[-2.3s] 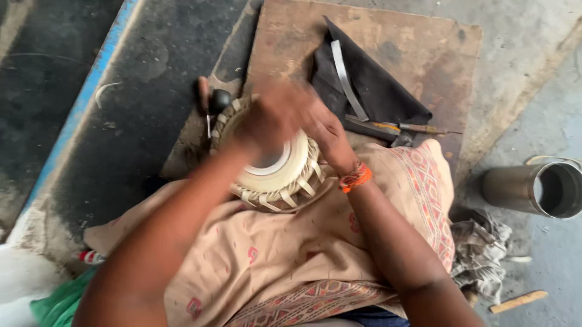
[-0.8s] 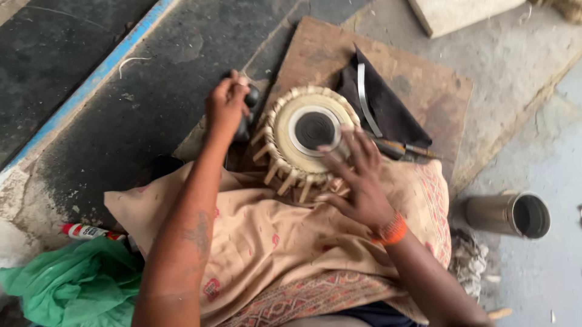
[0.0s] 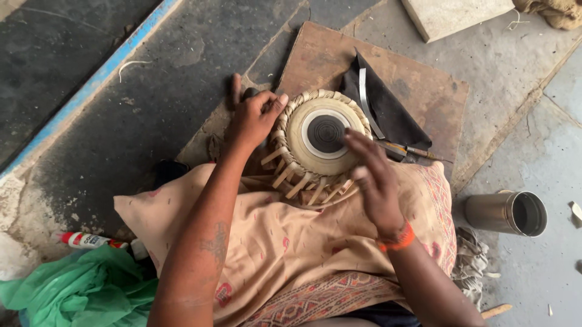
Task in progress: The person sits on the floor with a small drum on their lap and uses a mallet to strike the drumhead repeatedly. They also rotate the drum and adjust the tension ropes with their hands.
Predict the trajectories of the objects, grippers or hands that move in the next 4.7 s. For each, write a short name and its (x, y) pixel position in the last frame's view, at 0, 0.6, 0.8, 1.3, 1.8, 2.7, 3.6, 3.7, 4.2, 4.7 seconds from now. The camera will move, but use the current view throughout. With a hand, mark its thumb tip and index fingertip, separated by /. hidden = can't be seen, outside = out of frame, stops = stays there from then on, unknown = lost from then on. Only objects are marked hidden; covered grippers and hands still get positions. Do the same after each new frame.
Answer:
small tabla drum with laced rim: (320, 144) (319, 144) (323, 142) (323, 142) (331, 141) stops
smooth black polishing stone: (245, 140) (245, 145) (245, 147) (252, 149) (241, 166) (249, 153) (257, 163) (257, 163) (257, 164) (250, 164)
left hand: (286, 100)/(278, 104) (279, 114)/(264, 126) (276, 113)/(266, 123) (285, 114)/(270, 128) (271, 142)/(265, 139) (256, 112)/(245, 114) (279, 127)/(270, 129) (280, 127)/(270, 129) (279, 125)/(269, 127) (270, 125)/(261, 129)
right hand: (357, 170)/(350, 136) (340, 147)/(346, 110) (382, 138)/(380, 108) (402, 161)/(385, 125) (370, 130)/(378, 99) (329, 182)/(330, 146) (354, 118)/(350, 77) (354, 120)/(347, 76) (383, 145)/(397, 104) (417, 161)/(387, 130)

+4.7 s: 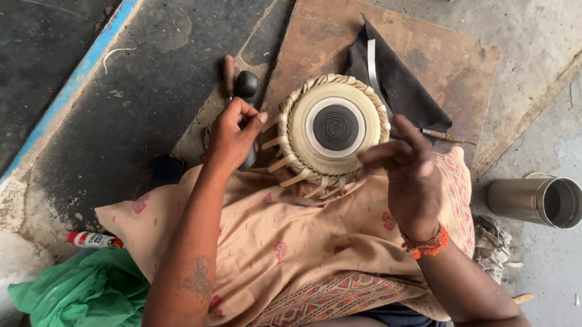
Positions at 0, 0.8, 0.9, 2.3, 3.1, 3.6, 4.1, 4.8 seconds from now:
smooth black polishing stone: (246, 158) (241, 157) (241, 156) (240, 129) stops
left hand: (266, 114)/(256, 118) (261, 115)/(253, 116) (260, 113)/(251, 115) (303, 172)/(284, 116) (311, 178)/(280, 119) (308, 185)/(290, 171) (306, 180)/(299, 173) (304, 177)/(297, 172)
right hand: (430, 159)/(395, 120) (350, 184)/(349, 136) (349, 180)/(341, 132) (298, 101)/(297, 48) (273, 157)/(252, 114) (279, 134)/(263, 93) (269, 122)/(254, 72) (264, 94)/(265, 39)

